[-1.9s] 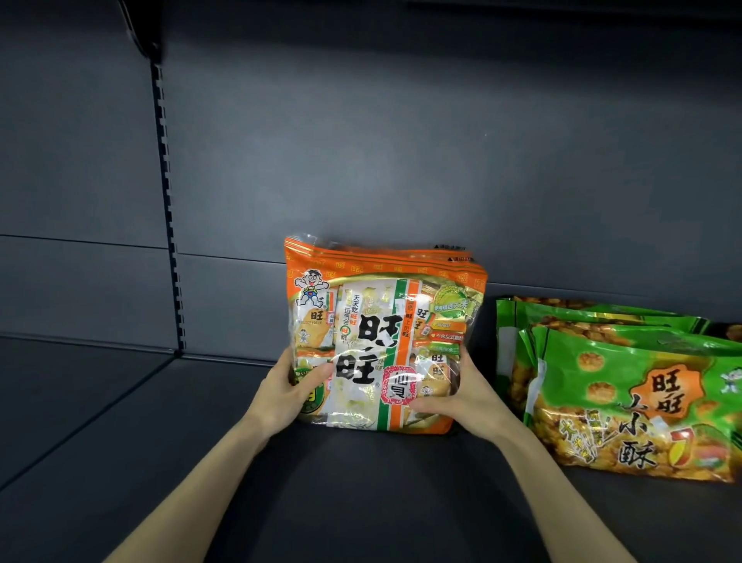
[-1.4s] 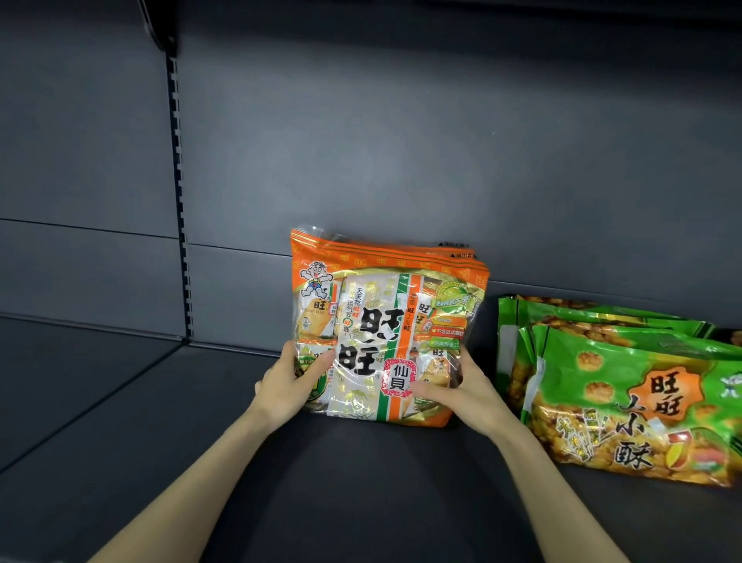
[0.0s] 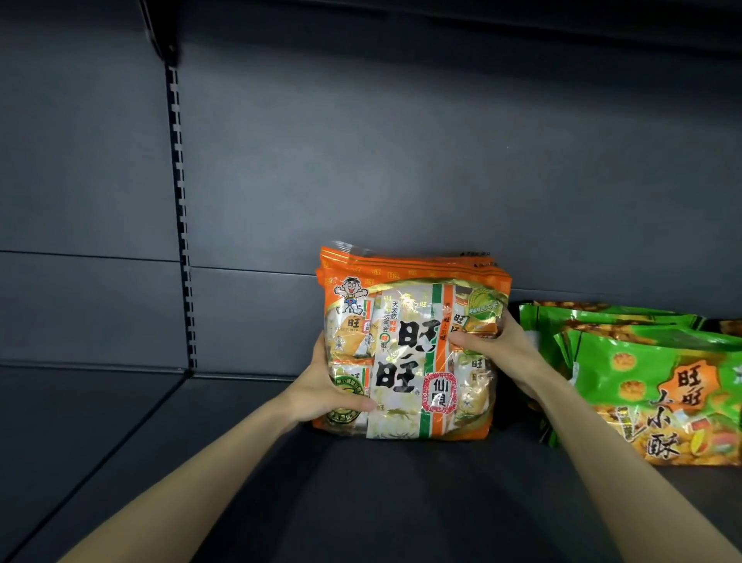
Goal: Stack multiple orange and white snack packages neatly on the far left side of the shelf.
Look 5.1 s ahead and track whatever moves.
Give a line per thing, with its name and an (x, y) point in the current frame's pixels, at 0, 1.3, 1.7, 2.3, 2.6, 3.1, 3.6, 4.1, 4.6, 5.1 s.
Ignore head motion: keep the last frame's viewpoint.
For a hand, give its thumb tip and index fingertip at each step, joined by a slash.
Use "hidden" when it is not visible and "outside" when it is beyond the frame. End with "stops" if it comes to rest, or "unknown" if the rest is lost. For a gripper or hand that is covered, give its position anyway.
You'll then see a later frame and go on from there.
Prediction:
stack of orange and white rice cracker bags: (412, 347) (343, 343) (338, 344) (330, 343) (332, 342) (331, 339) (341, 340) stops
left hand: (375, 405)/(340, 332) (286, 402)/(274, 338) (280, 399)/(263, 339) (268, 402)/(254, 345) (262, 411)/(250, 351) (263, 422)/(251, 359) (279, 396)/(265, 345) (279, 399)/(264, 355) (280, 400)/(264, 359) (283, 396)/(257, 330)
right hand: (448, 336)/(468, 306) (368, 332)/(388, 309) (362, 351)/(378, 305) (349, 344)/(371, 310) (351, 368)/(364, 311) (350, 358)/(369, 316) (363, 361)/(382, 323) (359, 377)/(375, 327) (362, 377)/(377, 332) (365, 398)/(379, 334)

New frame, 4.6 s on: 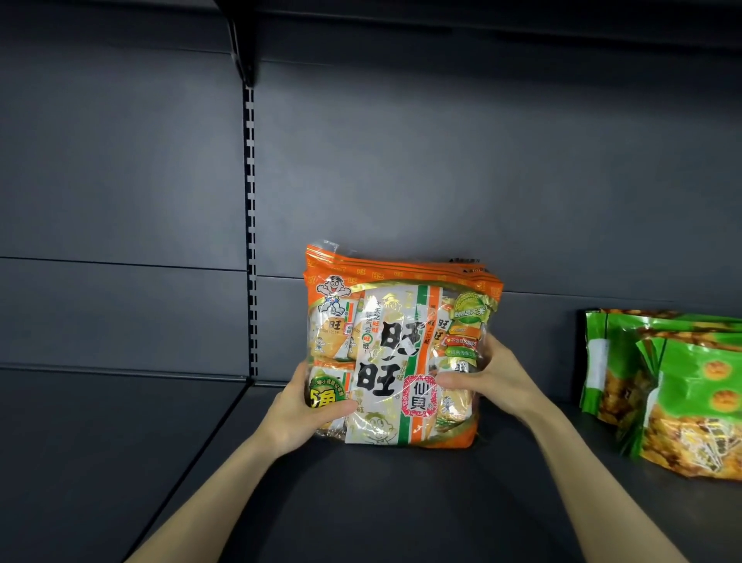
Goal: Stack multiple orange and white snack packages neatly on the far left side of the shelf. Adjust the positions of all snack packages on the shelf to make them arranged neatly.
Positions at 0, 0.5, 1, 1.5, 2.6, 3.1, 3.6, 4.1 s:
stack of orange and white rice cracker bags: (398, 351) (398, 349) (394, 347) (391, 348) (388, 348) (370, 345) stops
stack of green rice puff bags: (691, 395) (691, 395) (691, 395) (691, 395) (691, 395) (691, 395) (691, 396) (669, 395)
left hand: (356, 407)/(332, 366) (360, 402)/(326, 336) (366, 349)/(318, 313) (354, 295)/(332, 283) (359, 295)/(323, 249) (613, 315)/(576, 262) (741, 380)/(682, 317) outside/(612, 308)
right hand: (438, 384)/(447, 339) (441, 406)/(446, 341) (444, 419)/(442, 353) (443, 426)/(440, 363) (478, 412)/(484, 370) (686, 339)/(671, 298) outside outside

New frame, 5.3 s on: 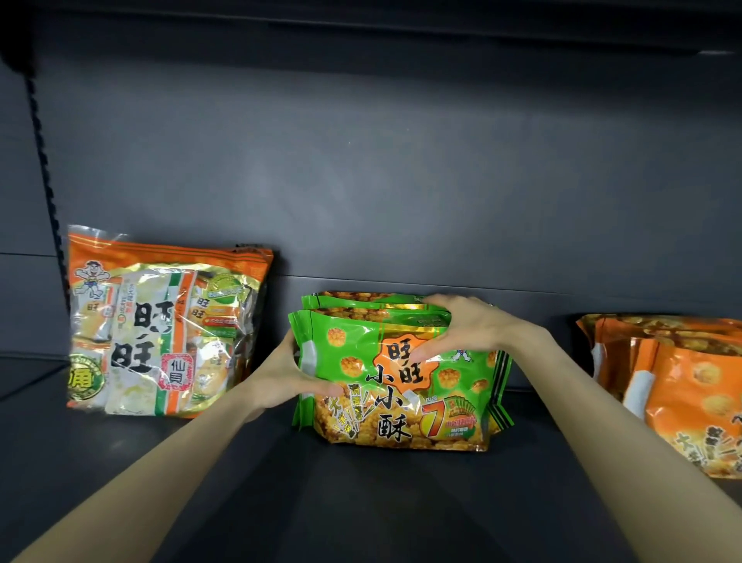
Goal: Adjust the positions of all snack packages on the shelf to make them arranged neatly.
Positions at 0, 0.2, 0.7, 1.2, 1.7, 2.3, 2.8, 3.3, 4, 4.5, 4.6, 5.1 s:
stack of green rice puff bags: (401, 375) (394, 375) (391, 374) (388, 375) (388, 372) (386, 371) (372, 369) (346, 368) stops
left hand: (346, 396)/(327, 329) (332, 394)/(318, 327) (321, 391)/(310, 325) (317, 391)/(306, 326) (316, 388)/(306, 330) (311, 385)/(296, 349) (306, 359)/(276, 330) (593, 369)/(537, 318) (737, 385)/(646, 306) (719, 418)/(625, 338) (725, 417)/(626, 337) (715, 409)/(618, 342)
right hand: (408, 356)/(419, 294) (397, 356)/(411, 294) (386, 351)/(402, 294) (379, 352)/(396, 297) (379, 351)/(396, 295) (382, 351)/(403, 293) (440, 345)/(449, 295) (705, 378)/(683, 317) outside outside outside outside

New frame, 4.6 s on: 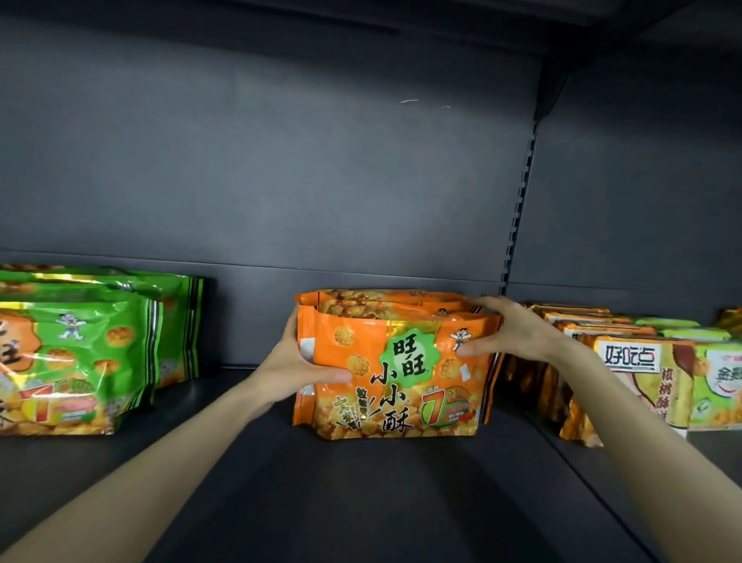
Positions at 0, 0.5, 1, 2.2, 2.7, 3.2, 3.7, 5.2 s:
stack of orange rice puff bags: (397, 367) (391, 366) (347, 365) (328, 364) (323, 364) (312, 367) stops
stack of walnut cookie packs: (626, 381) (626, 381) (626, 381) (626, 381) (626, 381) (626, 381) (626, 381) (575, 385)
left hand: (355, 378)/(325, 309) (347, 371)/(317, 314) (284, 370)/(268, 315) (267, 383)/(251, 333) (247, 374)/(205, 318) (354, 341)/(338, 277) (638, 384)/(600, 310) (621, 381)/(623, 335)
right hand: (456, 352)/(463, 298) (451, 347)/(445, 295) (392, 343)/(398, 292) (374, 343)/(390, 290) (396, 346)/(403, 298) (470, 337)/(473, 283) (710, 369)/(687, 313) (662, 387)/(612, 307)

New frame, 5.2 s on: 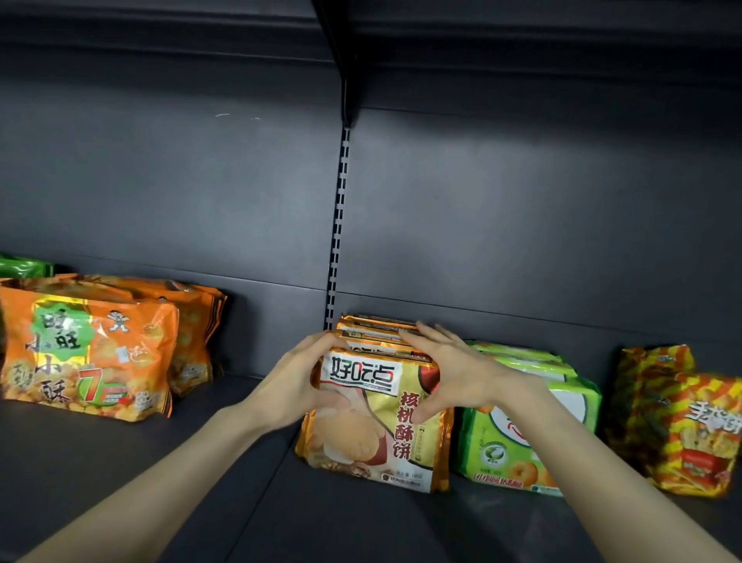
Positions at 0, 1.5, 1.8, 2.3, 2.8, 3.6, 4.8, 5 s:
stack of walnut cookie packs: (378, 412) (378, 405) (381, 408) (368, 405) (367, 402) (355, 403) stops
stack of green ring biscuit packs: (530, 427) (530, 427) (530, 427) (530, 427) (530, 427) (530, 427) (513, 424) (513, 424)
left hand: (353, 403)/(355, 349) (343, 437)/(345, 353) (341, 447)/(347, 365) (332, 440)/(337, 368) (330, 440)/(331, 369) (331, 385)/(317, 351) (522, 481)/(461, 389) (517, 479)/(469, 390)
right hand: (408, 419)/(396, 323) (397, 403)/(403, 322) (401, 406)/(403, 325) (388, 401)/(393, 325) (382, 396)/(393, 321) (445, 386)/(453, 333) (565, 443)/(581, 365) (558, 439)/(575, 361)

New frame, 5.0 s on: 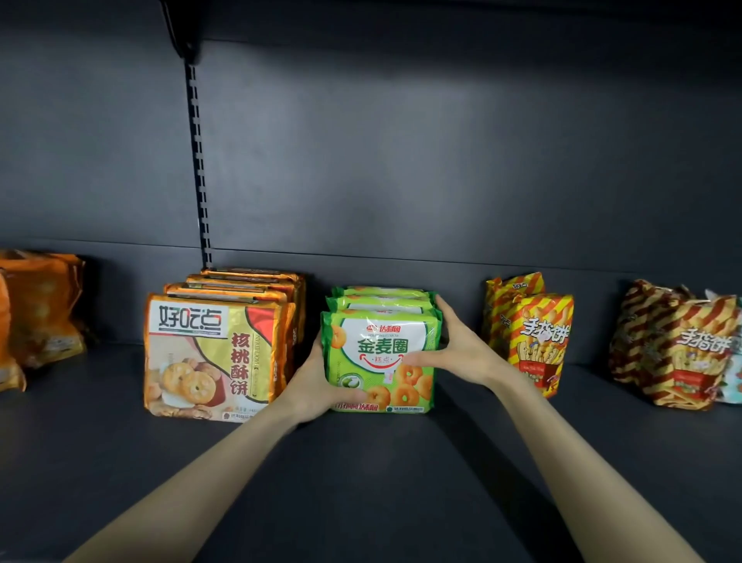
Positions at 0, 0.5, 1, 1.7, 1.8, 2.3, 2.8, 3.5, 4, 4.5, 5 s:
left hand: (368, 401)/(339, 329) (368, 397)/(348, 330) (367, 397)/(355, 342) (366, 394)/(354, 343) (365, 392)/(353, 342) (367, 390)/(353, 342) (368, 388)/(352, 340) (344, 369)/(320, 326) (435, 344)/(428, 309) (527, 368)/(490, 320) (539, 378)/(494, 327)
right hand: (401, 362)/(433, 293) (405, 371)/(436, 293) (398, 369)/(400, 313) (393, 367)/(397, 314) (393, 367)/(396, 313) (396, 365)/(400, 311) (395, 365)/(403, 309) (413, 358)/(435, 321) (510, 328)/(520, 293) (569, 333)/(575, 289) (546, 345)/(537, 303)

